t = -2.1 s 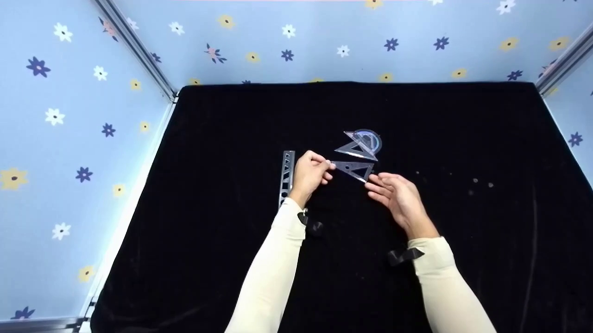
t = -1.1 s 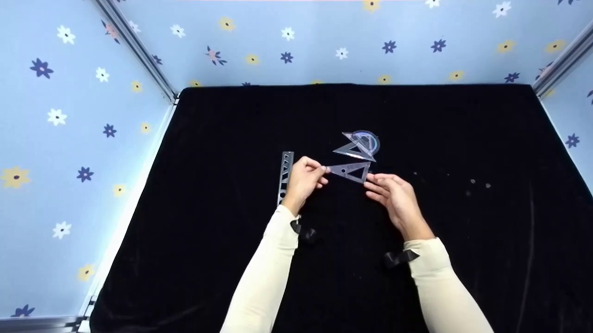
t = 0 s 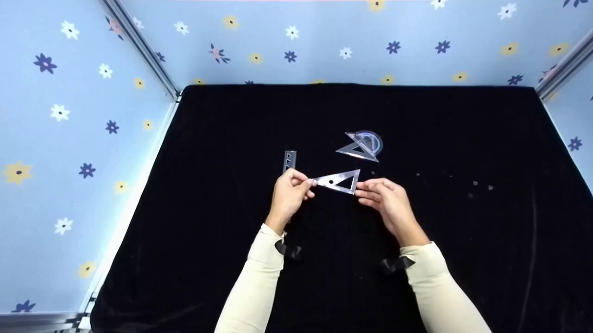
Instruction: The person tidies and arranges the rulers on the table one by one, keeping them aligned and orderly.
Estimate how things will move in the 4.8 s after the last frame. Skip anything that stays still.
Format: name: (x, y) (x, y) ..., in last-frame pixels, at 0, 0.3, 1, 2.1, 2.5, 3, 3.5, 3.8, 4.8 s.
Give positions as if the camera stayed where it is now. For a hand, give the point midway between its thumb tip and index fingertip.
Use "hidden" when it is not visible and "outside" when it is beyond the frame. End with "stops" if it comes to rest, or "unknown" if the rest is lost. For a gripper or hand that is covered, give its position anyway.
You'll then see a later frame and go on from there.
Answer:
long clear 30-60 set square: (342, 181) (340, 184) (339, 187) (340, 193) (340, 194) (338, 198) (335, 202) (334, 204) (330, 211)
left hand: (303, 177) (302, 180) (301, 185) (304, 188) (304, 187) (302, 190) (298, 193) (296, 195) (294, 206)
right hand: (360, 181) (356, 181) (352, 182) (351, 181) (351, 182) (350, 186) (348, 189) (347, 190) (342, 196)

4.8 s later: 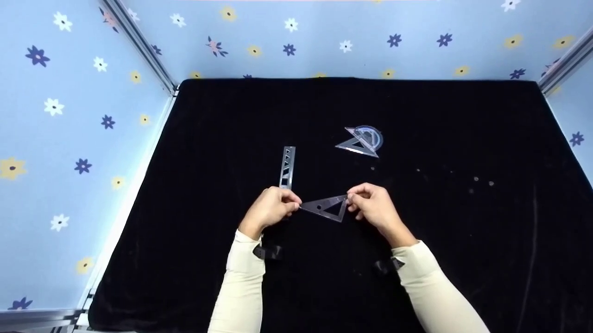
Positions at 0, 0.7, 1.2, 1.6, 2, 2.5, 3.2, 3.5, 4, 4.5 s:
left hand: (293, 202) (291, 201) (293, 205) (293, 207) (291, 207) (291, 199) (284, 186) stops

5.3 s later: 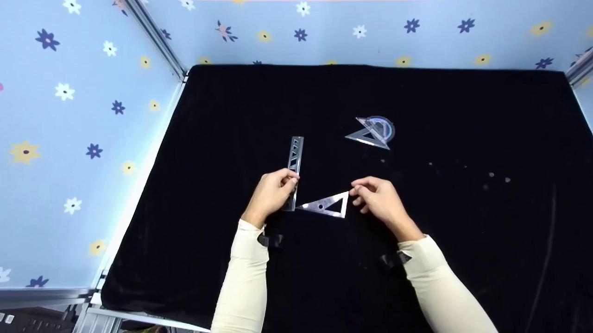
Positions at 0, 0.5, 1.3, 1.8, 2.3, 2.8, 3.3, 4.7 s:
gray translucent set square: (365, 137) (365, 137) (365, 137) (365, 137) (365, 137) (365, 137) (365, 137) (374, 146)
left hand: (290, 174) (290, 175) (292, 174) (293, 175) (309, 179) (315, 173) (334, 162) (367, 143)
right hand: (347, 183) (347, 182) (349, 182) (348, 182) (351, 180) (376, 151) (382, 148) (378, 151)

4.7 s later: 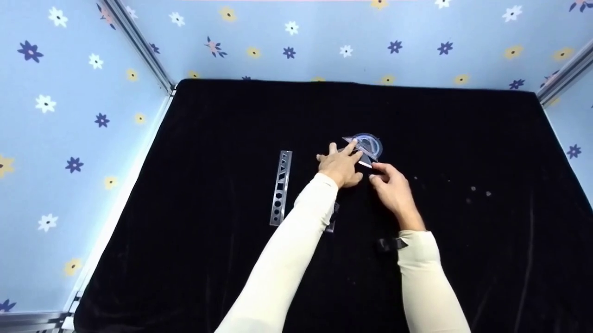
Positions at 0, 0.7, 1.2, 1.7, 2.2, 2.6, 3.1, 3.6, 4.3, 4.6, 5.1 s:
pinkish isosceles set square: (362, 150) (356, 157) (356, 158) (357, 155) (356, 160) (356, 161) (359, 160) (361, 161) stops
clear blue protractor: (369, 144) (362, 149) (361, 150) (361, 150) (357, 155) (358, 156) (361, 155) (361, 157) (366, 160) stops
left hand: (355, 158) (353, 163) (352, 166) (347, 160) (333, 156) (334, 160) stops
right hand: (365, 165) (366, 166) (366, 166) (366, 166) (367, 166) (367, 166) (370, 166) (377, 163) stops

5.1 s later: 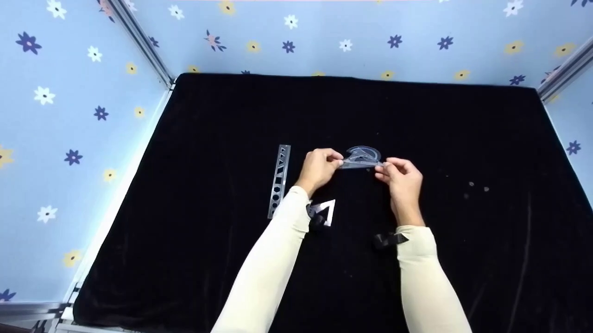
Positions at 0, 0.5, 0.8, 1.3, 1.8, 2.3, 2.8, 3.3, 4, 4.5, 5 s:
pinkish isosceles set square: (359, 160) (359, 161) (358, 161) (357, 160) (355, 163) (350, 163) (352, 170) (356, 179) (360, 193) (360, 201) (361, 203)
left hand: (336, 156) (335, 157) (333, 157) (331, 160) (329, 165) (324, 165) (324, 170) (329, 179) (330, 194) (334, 201) (336, 202)
right hand: (378, 157) (378, 160) (377, 160) (375, 159) (374, 160) (369, 161) (368, 171) (372, 179) (376, 192) (377, 199) (378, 203)

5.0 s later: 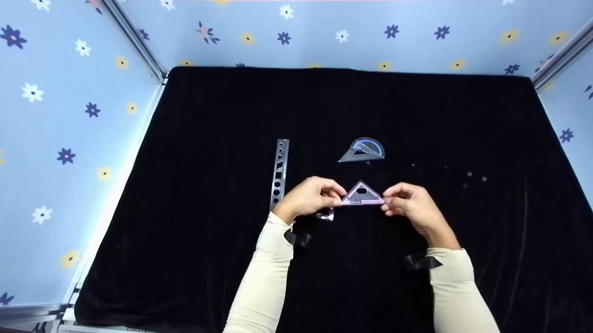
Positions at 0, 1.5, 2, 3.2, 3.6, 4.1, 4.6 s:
pinkish isosceles set square: (361, 195) (358, 209) stops
left hand: (336, 195) (334, 180) (333, 179) (333, 178) (334, 178) (331, 175) (330, 172)

